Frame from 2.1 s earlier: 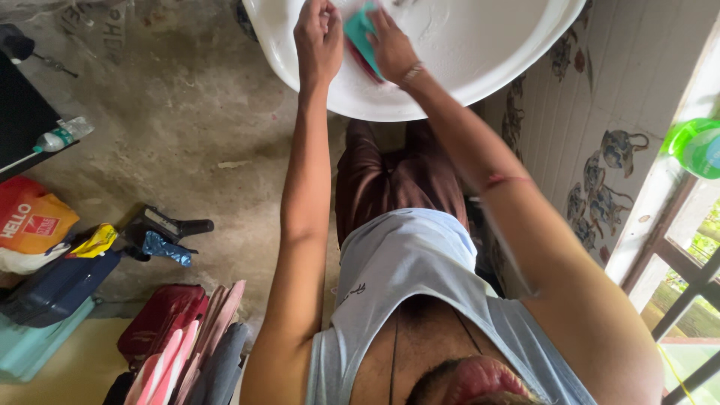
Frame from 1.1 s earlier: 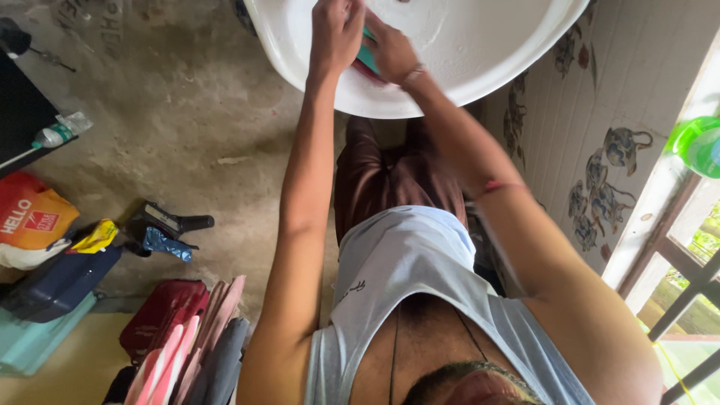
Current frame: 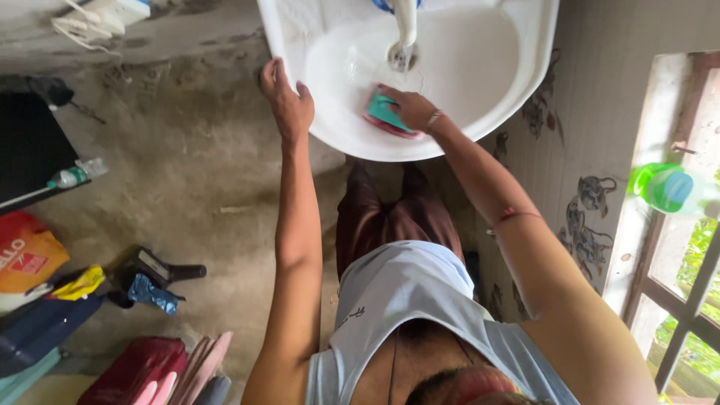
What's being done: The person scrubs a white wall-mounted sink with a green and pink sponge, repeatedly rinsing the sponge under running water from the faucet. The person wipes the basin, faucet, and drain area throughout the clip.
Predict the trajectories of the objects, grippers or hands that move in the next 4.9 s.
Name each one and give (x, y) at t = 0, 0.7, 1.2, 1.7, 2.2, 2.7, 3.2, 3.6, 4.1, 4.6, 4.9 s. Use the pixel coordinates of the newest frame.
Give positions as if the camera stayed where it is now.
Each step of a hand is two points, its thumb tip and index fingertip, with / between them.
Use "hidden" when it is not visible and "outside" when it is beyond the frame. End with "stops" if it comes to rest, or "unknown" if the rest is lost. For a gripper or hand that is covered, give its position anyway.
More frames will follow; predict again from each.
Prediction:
green and pink scrub sponge: (389, 113) (355, 82) (463, 72) (343, 71) (434, 87) (343, 82) (452, 73) (379, 69) (390, 105) (396, 83) (339, 76)
right hand: (390, 106)/(382, 88) (354, 87)/(346, 69) (450, 86)/(435, 77) (347, 69)/(347, 46) (425, 96)/(415, 85) (351, 83)/(345, 64) (440, 89)/(426, 80) (375, 76)/(370, 59) (385, 102)/(375, 91) (391, 86)/(382, 71) (347, 64)/(348, 45)

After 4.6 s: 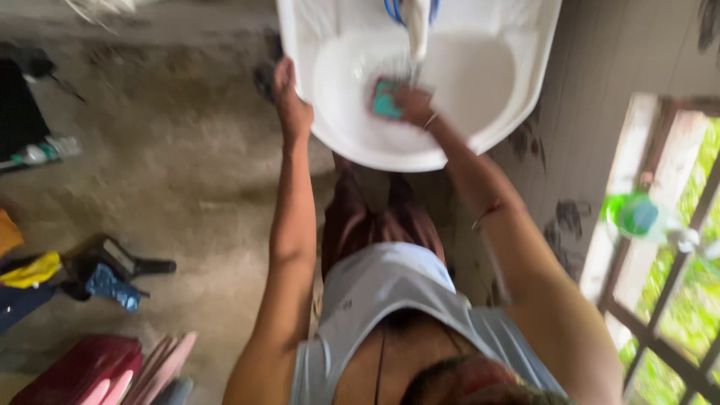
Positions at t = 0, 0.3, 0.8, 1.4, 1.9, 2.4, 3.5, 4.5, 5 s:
green and pink scrub sponge: (395, 100) (343, 87) (427, 127) (347, 79) (442, 103) (383, 99) (400, 96) (451, 99) (349, 93)
left hand: (304, 92)/(298, 66) (298, 94)/(293, 63) (296, 91)/(291, 59) (293, 94)/(292, 59) (299, 93)/(293, 62) (297, 93)/(295, 60) (310, 91)/(306, 59) (300, 100)/(292, 63) (300, 107)/(288, 68)
right hand: (390, 103)/(384, 87) (351, 77)/(354, 59) (414, 124)/(405, 113) (351, 69)/(357, 54) (429, 110)/(418, 98) (385, 102)/(373, 92) (389, 99)/(383, 80) (434, 108)/(426, 98) (351, 81)/(351, 66)

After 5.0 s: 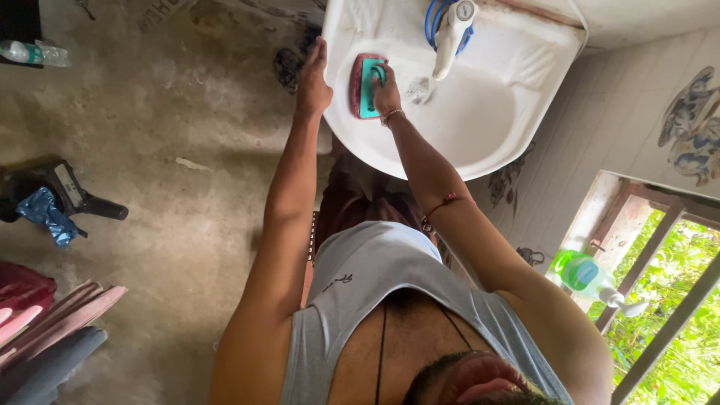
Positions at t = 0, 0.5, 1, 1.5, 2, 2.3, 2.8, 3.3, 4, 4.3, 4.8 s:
green and pink scrub sponge: (369, 85) (448, 117) (388, 116) (450, 122) (408, 112) (390, 81) (433, 124) (451, 111) (457, 116) (477, 116) (476, 119)
left hand: (321, 82)/(325, 39) (321, 77)/(324, 35) (423, 41)/(429, 21) unknown
right hand: (374, 75)/(379, 62) (439, 126)/(427, 111) (387, 108)/(386, 95) (442, 123)/(437, 111) (404, 113)/(401, 97) (395, 84)/(393, 65) (424, 124)/(422, 113) (440, 113)/(439, 99) (448, 114)/(450, 102) (464, 115)/(469, 107) (460, 120)/(465, 112)

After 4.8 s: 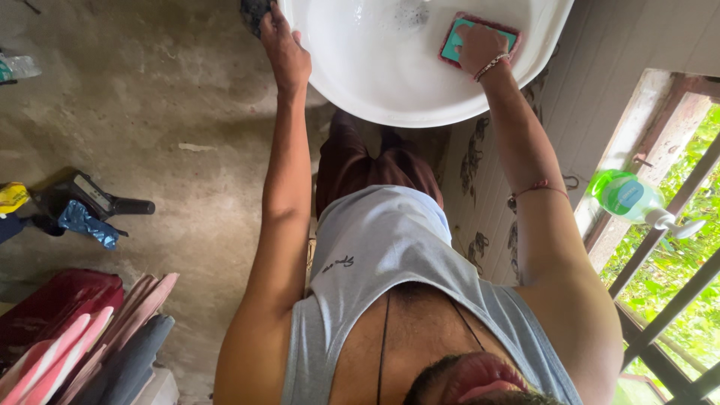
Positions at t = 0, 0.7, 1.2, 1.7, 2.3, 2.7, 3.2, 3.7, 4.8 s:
green and pink scrub sponge: (477, 44) (480, 30) (409, 63) (446, 56) (439, 46) (406, 69) (433, 84) (427, 70) (343, 31)
right hand: (458, 49)/(463, 37) (463, 35)/(459, 29) (403, 65)/(398, 51) (429, 56)/(432, 40) (427, 49)/(430, 32) (403, 65)/(403, 49) (422, 74)/(420, 55) (416, 59)/(418, 48) (349, 19)/(357, 4)

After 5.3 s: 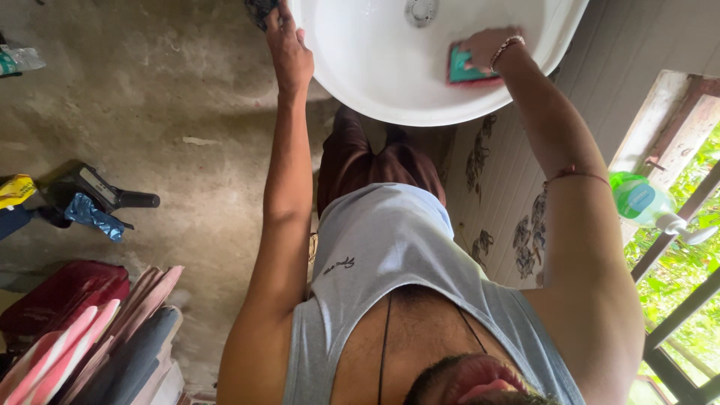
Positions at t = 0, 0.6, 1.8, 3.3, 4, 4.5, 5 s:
green and pink scrub sponge: (475, 62) (393, 66) (435, 74) (394, 39) (429, 81) outside (429, 26)
right hand: (462, 68)/(454, 51) (393, 61)/(388, 43) (429, 66)/(424, 51) (396, 39)/(398, 22) (415, 76)/(409, 58) outside unknown

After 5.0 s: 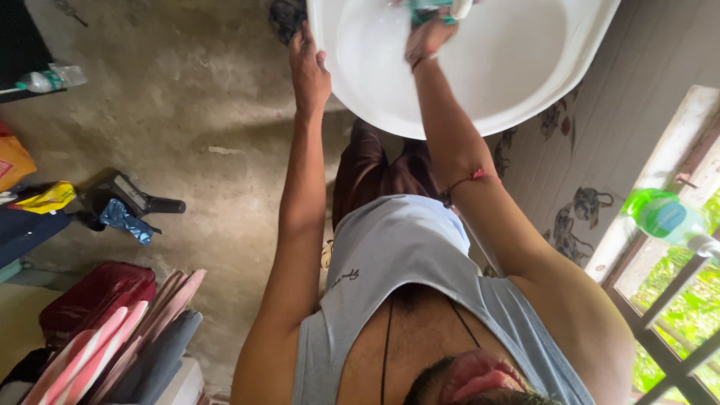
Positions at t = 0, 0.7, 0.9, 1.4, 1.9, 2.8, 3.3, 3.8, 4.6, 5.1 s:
green and pink scrub sponge: (443, 49) (482, 84) (469, 36) (463, 115) (500, 36) (428, 56) (437, 45) (438, 45) (418, 43) (433, 50)
left hand: (320, 55)/(305, 24) (320, 55)/(308, 25) (320, 56)/(307, 25) (319, 57)/(306, 28) (321, 55)/(308, 25) (395, 8)/outside (450, 22)/(443, 22) outside (407, 43)/(395, 25) (409, 32)/(404, 34)

